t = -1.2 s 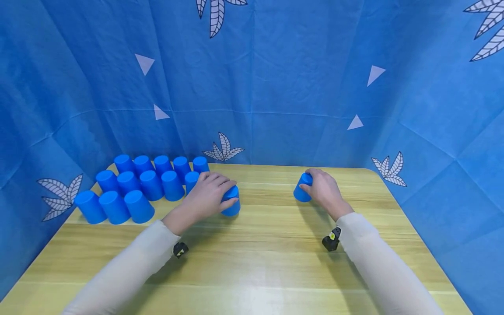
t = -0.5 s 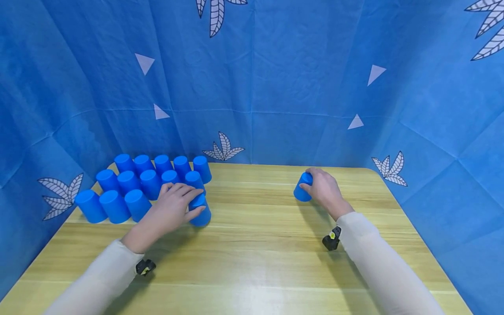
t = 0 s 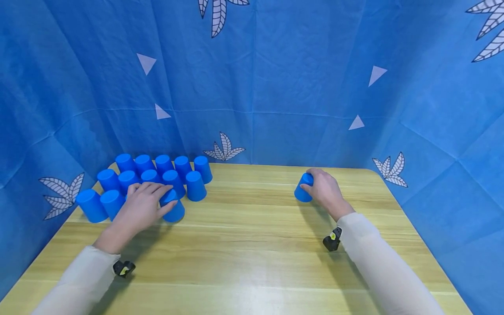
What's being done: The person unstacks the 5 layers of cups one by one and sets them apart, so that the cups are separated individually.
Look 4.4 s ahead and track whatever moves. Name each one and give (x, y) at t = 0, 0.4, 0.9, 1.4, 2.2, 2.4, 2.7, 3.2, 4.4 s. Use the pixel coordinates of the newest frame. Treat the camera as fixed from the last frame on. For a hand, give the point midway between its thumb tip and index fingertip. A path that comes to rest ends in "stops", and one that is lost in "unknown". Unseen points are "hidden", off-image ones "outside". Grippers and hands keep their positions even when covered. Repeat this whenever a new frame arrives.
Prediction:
blue plastic cup: (172, 207) (163, 207) stops
blue plastic cup: (305, 188) (305, 188) (305, 188) (305, 188) (272, 195) (262, 196) (248, 198) (222, 201) (182, 207)
left hand: (178, 195) (168, 195) stops

